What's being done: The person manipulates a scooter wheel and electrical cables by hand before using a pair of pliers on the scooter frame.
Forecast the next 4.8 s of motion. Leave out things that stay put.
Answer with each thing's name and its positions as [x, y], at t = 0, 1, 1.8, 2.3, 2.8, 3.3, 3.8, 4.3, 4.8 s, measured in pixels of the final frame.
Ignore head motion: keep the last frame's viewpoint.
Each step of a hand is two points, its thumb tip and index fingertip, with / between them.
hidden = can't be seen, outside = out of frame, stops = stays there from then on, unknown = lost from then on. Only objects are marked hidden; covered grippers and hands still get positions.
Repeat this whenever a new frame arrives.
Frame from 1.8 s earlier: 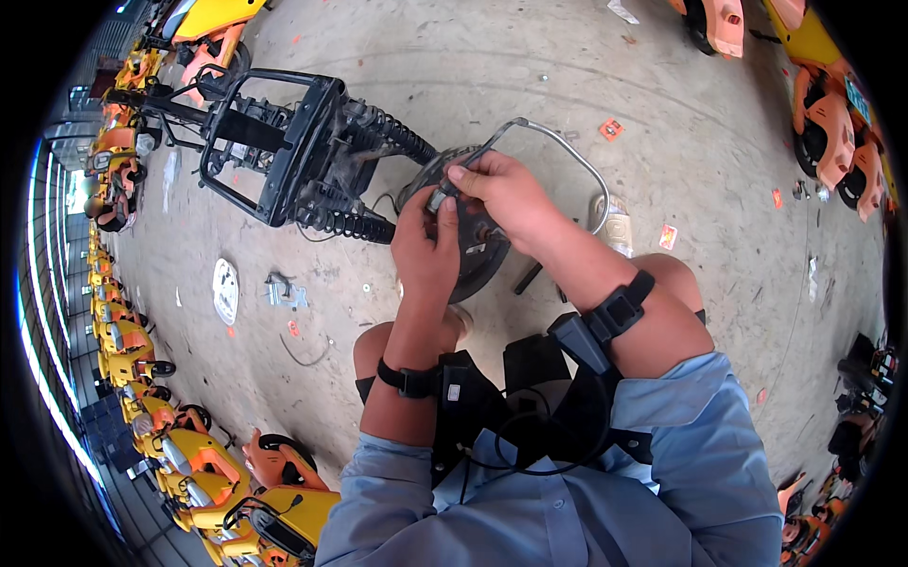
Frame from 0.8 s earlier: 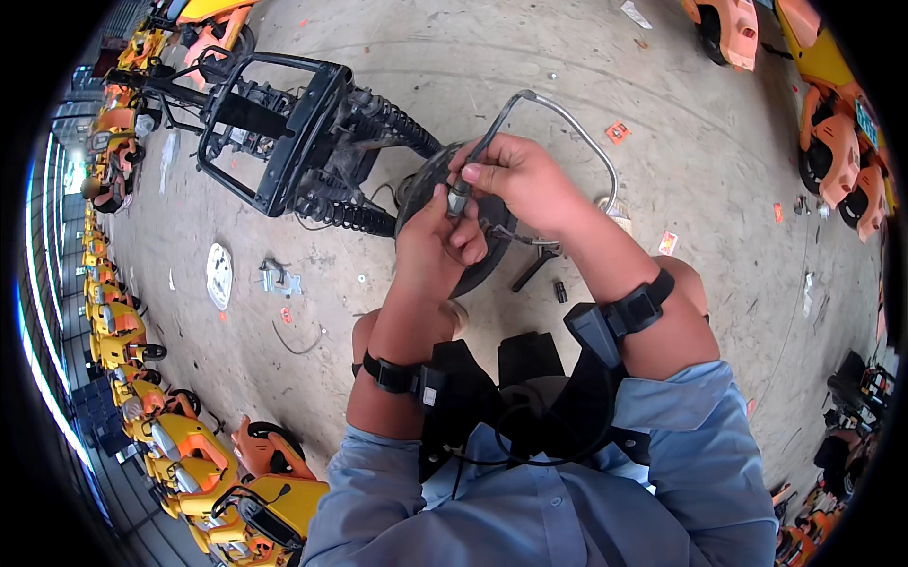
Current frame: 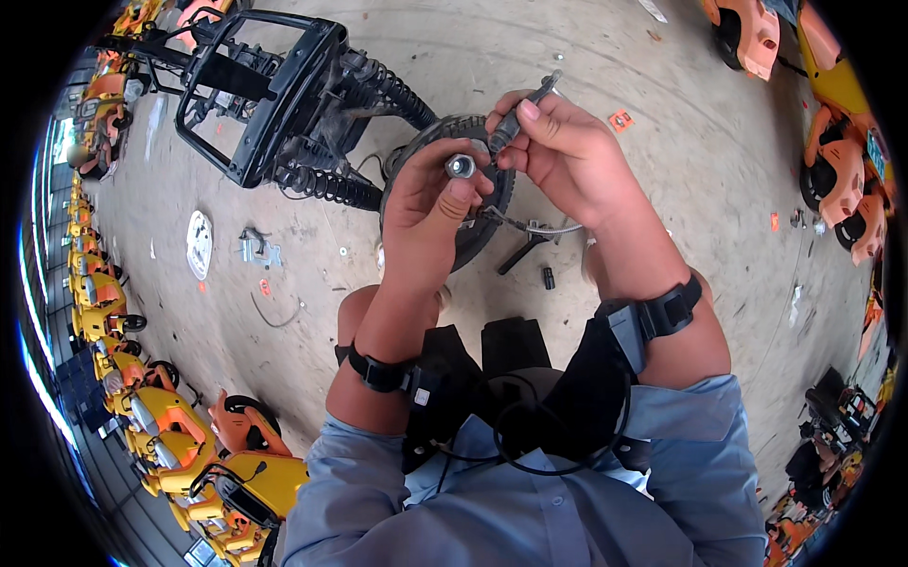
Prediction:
grey motor cable with connector: [549, 85] [560, 103] [569, 108] [580, 119] [583, 130] stops
silver metal axle nut: [460, 167] [415, 170] [413, 170] [417, 172] [430, 162] stops
left hand: [464, 176]/[467, 145] [428, 175]/[413, 149] [430, 174]/[411, 151] [433, 177]/[408, 156] [445, 172]/[423, 150] [443, 167]/[415, 141] [439, 170]/[417, 145] [435, 169]/[423, 148] [443, 164]/[448, 155]
right hand: [530, 98]/[500, 109] [473, 111]/[454, 115] [440, 139]/[437, 133] [442, 137]/[443, 143] [454, 122]/[459, 145] [457, 119]/[462, 141] unknown

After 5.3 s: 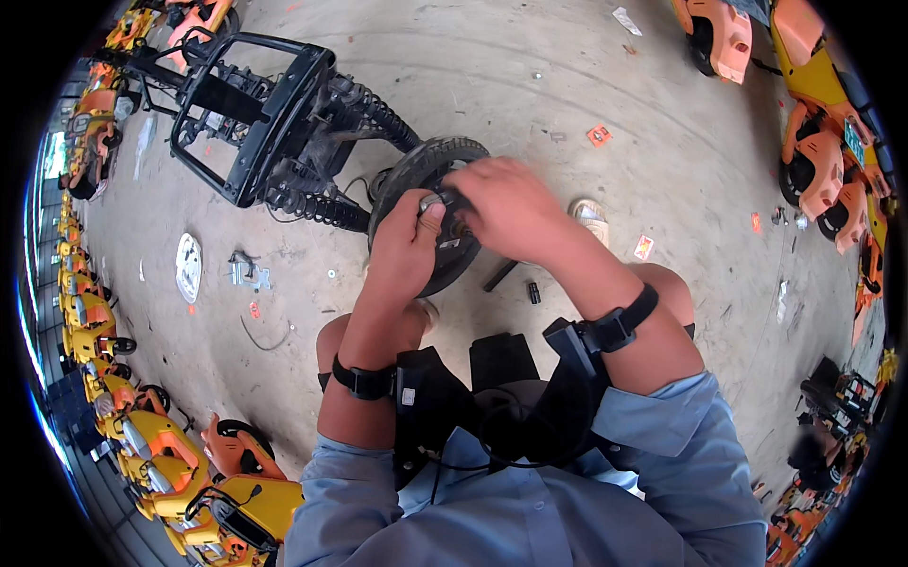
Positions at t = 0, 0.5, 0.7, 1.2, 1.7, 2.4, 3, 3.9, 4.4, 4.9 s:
grey motor cable with connector: [454, 198] [559, 187] [560, 203] [568, 198] [555, 206] [568, 223] [507, 250] [552, 164] [551, 160] [533, 146]
silver metal axle nut: [430, 204] hidden hidden hidden hidden [442, 258] [412, 210] [437, 194] [446, 200] [435, 193]
left hand: [438, 205]/[436, 201] [436, 248]/[438, 256] [444, 246]/[447, 263] [451, 237]/[448, 228] [453, 247]/[447, 246] [434, 257]/[448, 239] [421, 210]/[413, 211] [428, 190]/[450, 214] [432, 184]/[453, 211] [418, 178]/[452, 199]
right hand: [465, 205]/[466, 191] [448, 245]/[452, 241] [448, 242]/[452, 233] [467, 245]/[475, 237] [467, 243]/[467, 236] [467, 276]/[468, 286] [481, 177]/[491, 167] [453, 164]/[458, 192] [449, 163]/[461, 187] [443, 156]/[444, 180]

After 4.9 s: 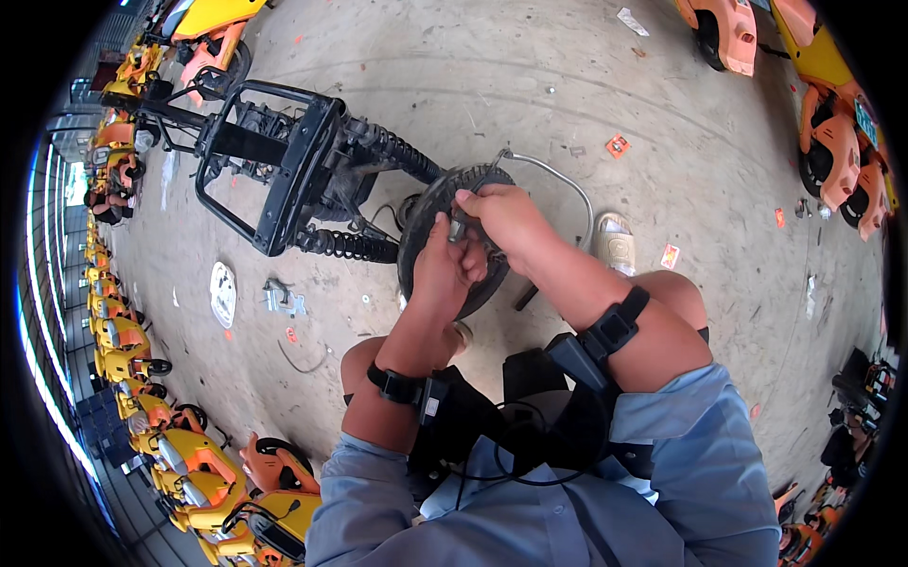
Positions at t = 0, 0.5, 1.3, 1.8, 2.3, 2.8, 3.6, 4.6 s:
grey motor cable with connector: [550, 170] [554, 172] [570, 190] [547, 150] [536, 228] [542, 215] stops
silver metal axle nut: [457, 230] [445, 229] [439, 238] [418, 247] [426, 260] hidden hidden [436, 414]
black-handled pliers: [526, 296] [526, 296] [526, 296] [526, 296] [526, 296] [544, 279] [555, 306] [503, 366]
silver-covered scooter seat with black base: [531, 371] [531, 371] [531, 371] [531, 371] [531, 371] [531, 371] [531, 371] [516, 426]
left hand: [440, 216]/[474, 234] [436, 224]/[450, 225] [428, 231]/[442, 221] [409, 226]/[420, 222] [418, 240]/[424, 232] [389, 235]/[393, 224] [476, 256]/[472, 258] [448, 408]/[438, 406]
right hand: [461, 194]/[464, 217] [454, 194]/[456, 219] [490, 169]/[477, 180] [515, 202]/[547, 201] [522, 216]/[535, 213] [523, 308]/[525, 307] [549, 293]/[553, 302] [525, 404]/[519, 367]

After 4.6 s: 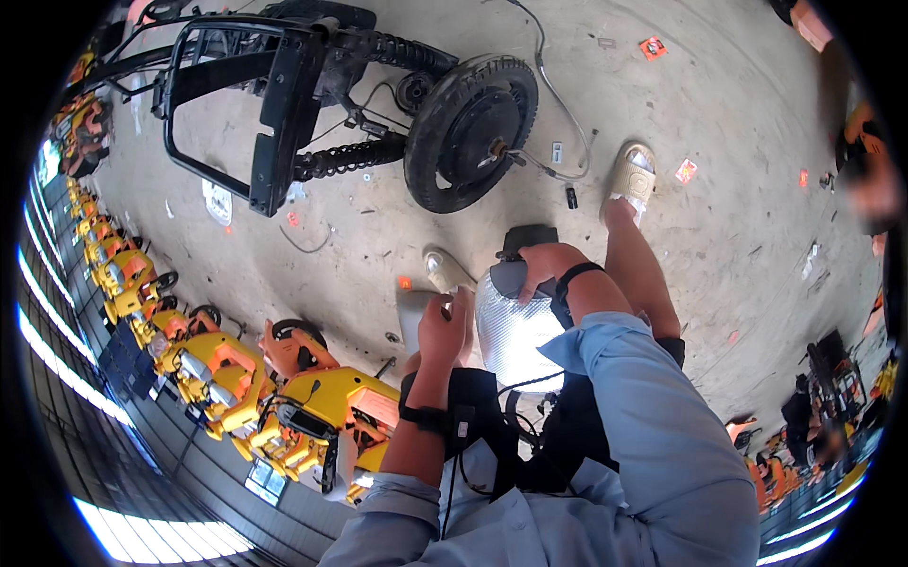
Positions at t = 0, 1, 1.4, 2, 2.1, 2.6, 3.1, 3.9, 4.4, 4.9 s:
black-handled pliers: [511, 257] [568, 243] [566, 246] [621, 301] [651, 349] outside [646, 533] [568, 561] outside [596, 558]
silver-covered scooter seat with black base: [519, 318] [549, 314] [546, 318] [519, 346] [521, 369] outside [657, 542] [643, 534] [654, 546] [658, 533]
left hand: [459, 304]/[449, 300] [469, 321]/[476, 320] [477, 318]/[497, 317] [423, 353]/[442, 347] [406, 367]/[428, 356] outside outside/[696, 553] [706, 533]/[699, 533] [698, 546]/[692, 543] [697, 537]/[692, 536]
right hand: [530, 302]/[526, 260] [576, 296]/[575, 252] [566, 287]/[567, 260] [611, 326]/[602, 293] [643, 379]/[631, 324] outside [658, 550]/[674, 518] [574, 562]/[582, 541] outside/[596, 554] [599, 556]/[611, 538]

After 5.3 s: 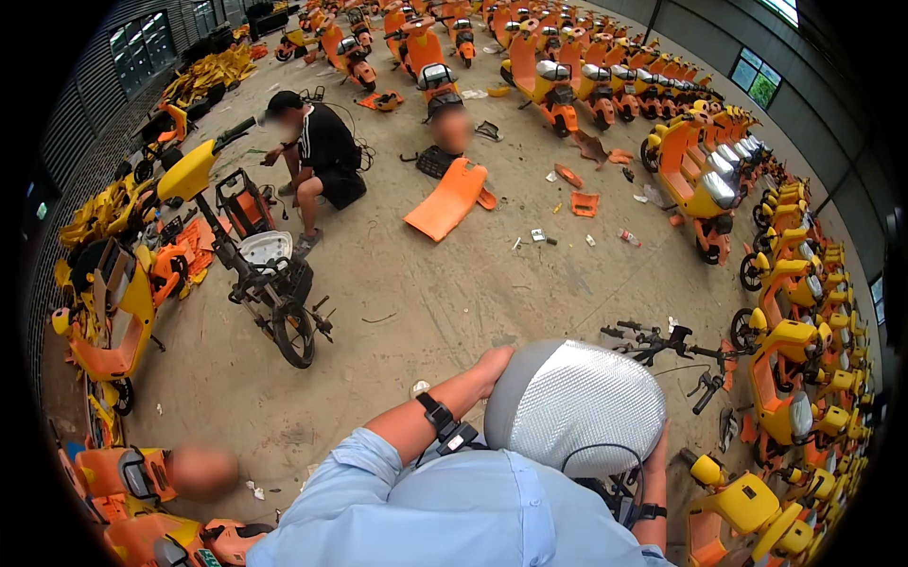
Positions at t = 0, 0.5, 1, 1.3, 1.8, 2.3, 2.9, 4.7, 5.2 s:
silver-covered scooter seat with black base: [576, 407] [543, 285] [506, 169] [495, 151] [464, 114] [428, 84] [419, 58] [433, 132] [534, 168]
left hand: [520, 356]/[529, 364] [489, 216]/[497, 225] [449, 124]/[457, 128] [447, 111]/[453, 113] [432, 75]/[438, 78] [396, 63]/[399, 64] [392, 48]/[396, 48] [478, 127]/[470, 127] [591, 164]/[584, 168]
right hand: [673, 419]/[648, 409] [646, 325]/[624, 326] [588, 190]/[573, 199] [571, 169]/[557, 179] [529, 141]/[519, 151] [480, 94]/[474, 101] [464, 58]/[456, 64] [384, 140]/[391, 147] [470, 181]/[480, 188]

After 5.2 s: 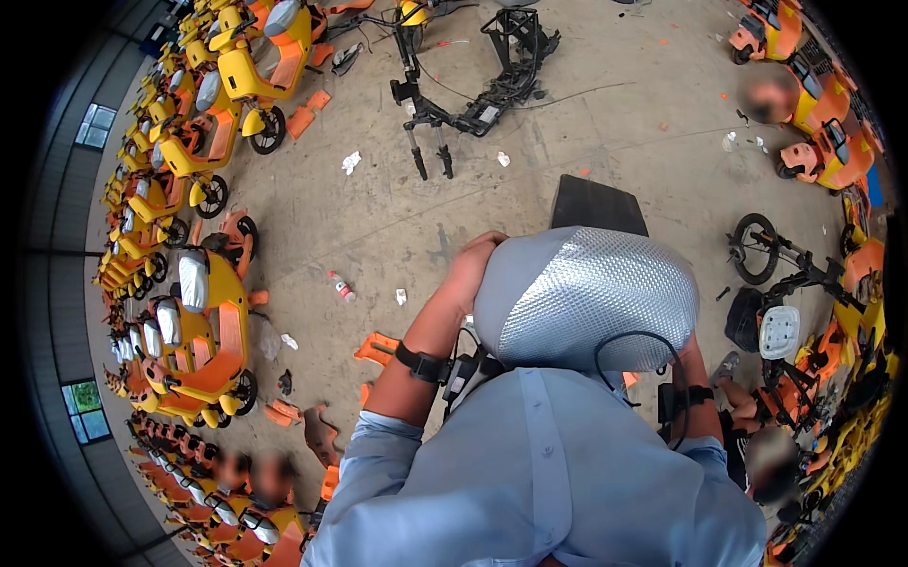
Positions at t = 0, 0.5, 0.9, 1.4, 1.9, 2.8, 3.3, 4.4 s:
black-handled pliers: hidden [579, 180] [500, 149] [474, 169] [451, 187] [440, 201] [434, 209] [450, 158]
silver-covered scooter seat with black base: [586, 298] [478, 84] [453, 138] [442, 228] [434, 181] [428, 205] [420, 209] [401, 154]
left hand: [495, 248]/[513, 246] [407, 146]/[421, 148] [411, 188]/[428, 195] [405, 278]/[414, 285] [394, 251]/[399, 257] [411, 215]/[414, 220] [406, 180]/[412, 182] [394, 115]/[400, 115]
right hand: [673, 303]/[653, 301] [568, 136]/[549, 153] [495, 140]/[503, 164] [450, 182]/[464, 201] [447, 184]/[460, 197] [437, 201]/[448, 211] [429, 207]/[440, 218] [441, 157]/[446, 166]

